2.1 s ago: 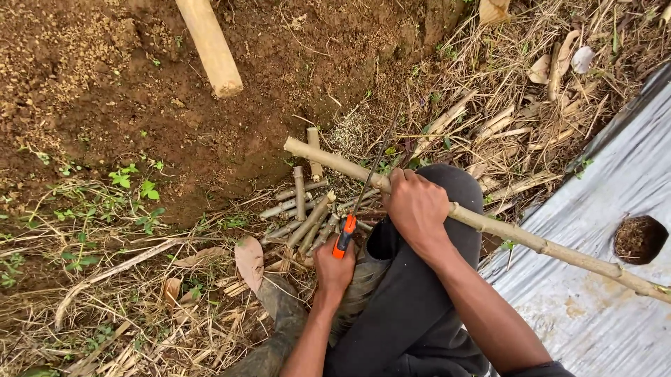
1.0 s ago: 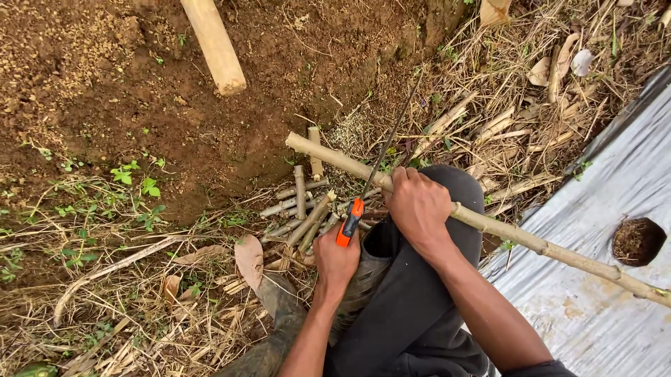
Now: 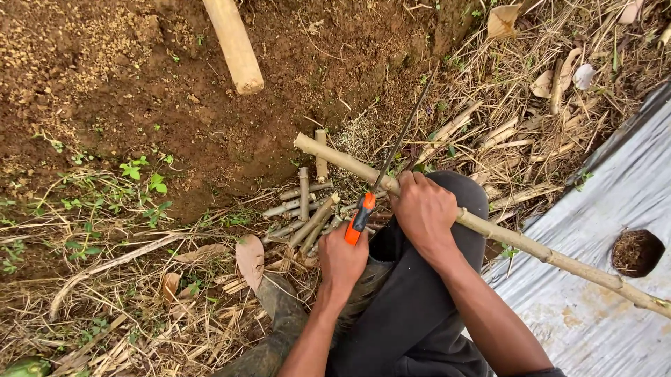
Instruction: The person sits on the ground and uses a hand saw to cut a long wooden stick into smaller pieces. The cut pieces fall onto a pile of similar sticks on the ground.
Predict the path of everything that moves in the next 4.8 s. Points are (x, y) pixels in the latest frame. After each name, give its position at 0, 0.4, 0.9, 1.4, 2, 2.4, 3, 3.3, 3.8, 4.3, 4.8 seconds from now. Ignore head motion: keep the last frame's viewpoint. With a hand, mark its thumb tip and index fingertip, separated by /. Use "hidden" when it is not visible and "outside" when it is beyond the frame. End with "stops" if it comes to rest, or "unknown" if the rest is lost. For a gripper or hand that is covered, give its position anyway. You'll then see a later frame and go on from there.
hand saw with orange and black handle: (372, 191) (362, 203) (366, 203) (369, 194) (376, 187) (380, 177) (368, 192) (374, 185) (361, 214) (364, 212) (363, 224)
long wooden stick: (482, 225) (485, 226) (483, 231) (486, 228) (490, 235) (496, 239) (488, 237) (491, 228) (499, 241) (492, 232) (488, 216)
left hand: (359, 236)/(359, 243) (354, 238)/(355, 243) (356, 237)/(356, 243) (357, 235)/(357, 244) (363, 225)/(364, 225) (367, 228)/(369, 227) (355, 244)/(356, 244) (363, 240)/(362, 245) (353, 252)/(354, 260) (351, 260)/(344, 278) (362, 265)/(352, 288)
right hand: (392, 191)/(407, 181) (392, 191)/(406, 184) (393, 190)/(408, 188) (392, 192)/(407, 185) (388, 195)/(404, 177) (304, 159)/(320, 143) (292, 146)/(295, 158) (295, 138)/(297, 149) (375, 212)/(382, 204) (397, 199)/(418, 202) (402, 206)/(416, 205)

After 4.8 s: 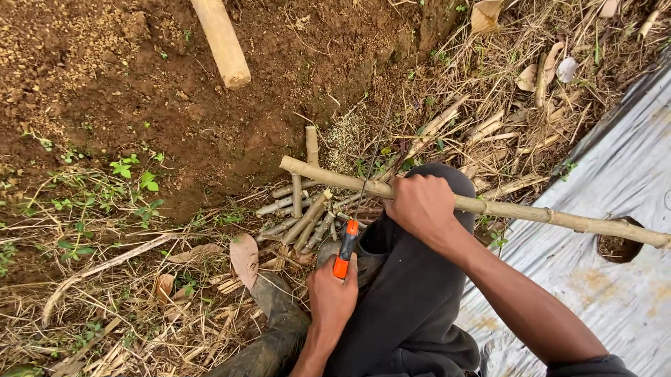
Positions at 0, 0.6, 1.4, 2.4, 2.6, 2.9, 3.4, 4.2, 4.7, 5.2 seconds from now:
hand saw with orange and black handle: (354, 217) (350, 216) (345, 238) (348, 220) (364, 181) (348, 213) (352, 210) (346, 214) (358, 197) (363, 191)
long wooden stick: (475, 205) (472, 206) (471, 223) (472, 219) (475, 214) (471, 217) (469, 222) (470, 216) stops
left hand: (354, 258)/(345, 279) (345, 258)/(342, 271) (338, 270)/(338, 277) (346, 252)/(347, 264) (351, 230)/(352, 241) (343, 248)/(345, 260) (345, 244)/(345, 256) (342, 249)/(342, 257) (348, 234)/(349, 243) (351, 236)/(350, 245)
right hand: (392, 199)/(406, 198) (386, 184)/(400, 188) (388, 189)/(397, 177) (386, 182)/(398, 179) (385, 186)/(398, 182) (387, 188)/(398, 182) (386, 191)/(398, 182) (389, 187)/(399, 183) (389, 189)/(398, 174) (389, 181)/(402, 172)

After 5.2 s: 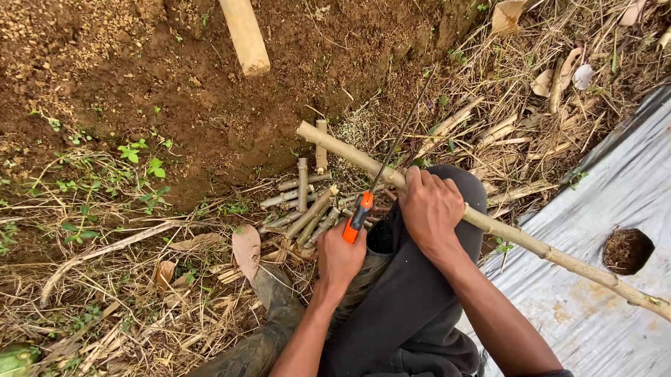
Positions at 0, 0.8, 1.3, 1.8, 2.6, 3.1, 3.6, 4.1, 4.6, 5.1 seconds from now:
hand saw with orange and black handle: (371, 190) (358, 201) (369, 190) (324, 192) (312, 193) (282, 198) (316, 217) (338, 205) stops
long wooden stick: (483, 221) (486, 222) (512, 238) (528, 247) (522, 236) (471, 243) (475, 227) (456, 230) (438, 226) (441, 224)
short cut piece of stick: hidden hidden (360, 144) (361, 194) stops
left hand: (357, 235)/(355, 243) (347, 236)/(348, 246) (357, 227)/(354, 240) (330, 229)/(331, 242) (323, 225)/(324, 241) (310, 228)/(313, 245) (323, 241)/(321, 256) (329, 241)/(324, 253) (326, 243)/(320, 259) (329, 248)/(327, 259)
right hand: (399, 181)/(413, 173) (393, 185)/(410, 175) (398, 187)/(411, 182) (389, 197)/(407, 187) (457, 219)/(489, 234) (354, 193)/(385, 199) (374, 186)/(398, 185) (374, 197)/(403, 199) (344, 183)/(367, 196) (347, 183)/(367, 191)

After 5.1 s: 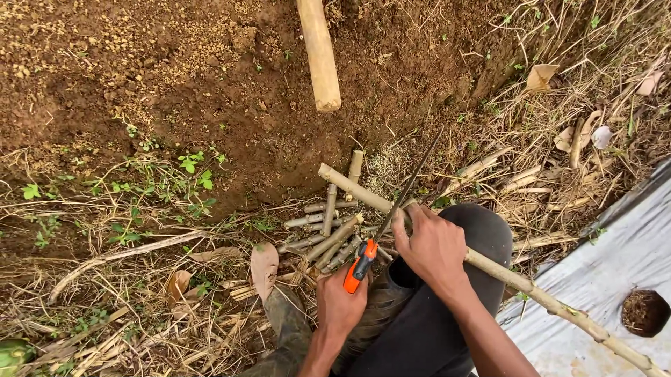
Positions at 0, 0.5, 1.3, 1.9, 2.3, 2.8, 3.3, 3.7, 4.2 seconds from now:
hand saw with orange and black handle: (375, 237) (377, 233) (363, 250) (375, 234) (373, 230) (383, 214) (374, 228) (378, 219) (367, 240)
long wooden stick: (490, 266) (492, 264) (498, 262) (503, 277) (465, 255) (465, 251) (473, 256) (480, 260) (496, 265)
left hand: (364, 277)/(361, 288) (363, 277)/(357, 296) (358, 285)/(357, 292) (369, 266)/(365, 285) (365, 268)/(362, 269) (372, 257)/(367, 271) (368, 261)/(365, 266) (370, 256)/(366, 269) (366, 265)/(367, 275)
right hand: (396, 215)/(414, 225) (409, 224)/(423, 231) (410, 221)/(420, 209) (405, 224)/(421, 208) (402, 223)/(417, 227) (395, 223)/(416, 225) (400, 220)/(417, 224) stops

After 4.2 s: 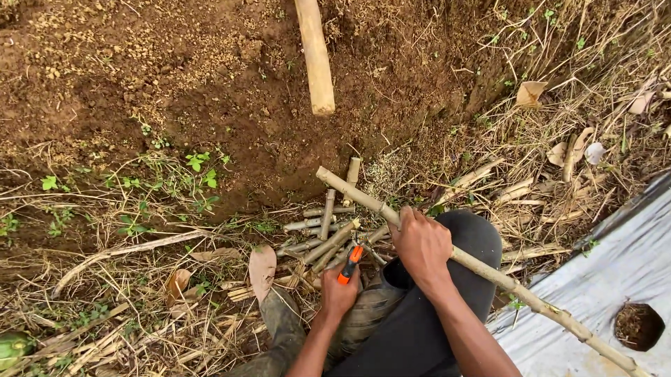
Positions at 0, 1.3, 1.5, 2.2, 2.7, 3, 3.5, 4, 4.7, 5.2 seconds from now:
left hand: (359, 268)/(360, 278) (356, 271)/(355, 274) (358, 262)/(357, 268) (356, 270)/(356, 265) (356, 265)/(356, 271) (355, 269)/(355, 272) (352, 270)/(348, 268) (359, 263)/(359, 266) (351, 270)/(351, 278) (352, 266)/(352, 275)

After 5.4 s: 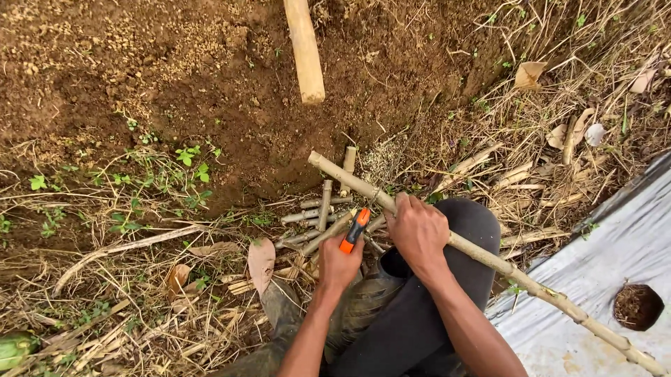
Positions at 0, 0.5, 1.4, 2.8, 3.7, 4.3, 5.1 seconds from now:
hand saw with orange and black handle: (368, 206) (365, 217) (363, 217) (328, 262) (349, 228) (327, 267) (329, 262)
long wooden stick: (486, 258) (486, 263) (481, 258) (468, 242) (466, 251) (468, 246) (467, 244)
left hand: (358, 248)/(357, 260) (357, 248)/(357, 259) (352, 256)/(354, 265) (311, 316)/(299, 303) (337, 276)/(327, 278) (317, 317)/(302, 316) (315, 311)/(303, 311)
right hand: (386, 215)/(401, 208) (384, 214)/(401, 209) (382, 219)/(401, 213) (387, 204)/(405, 207) (388, 202)/(398, 206) stops

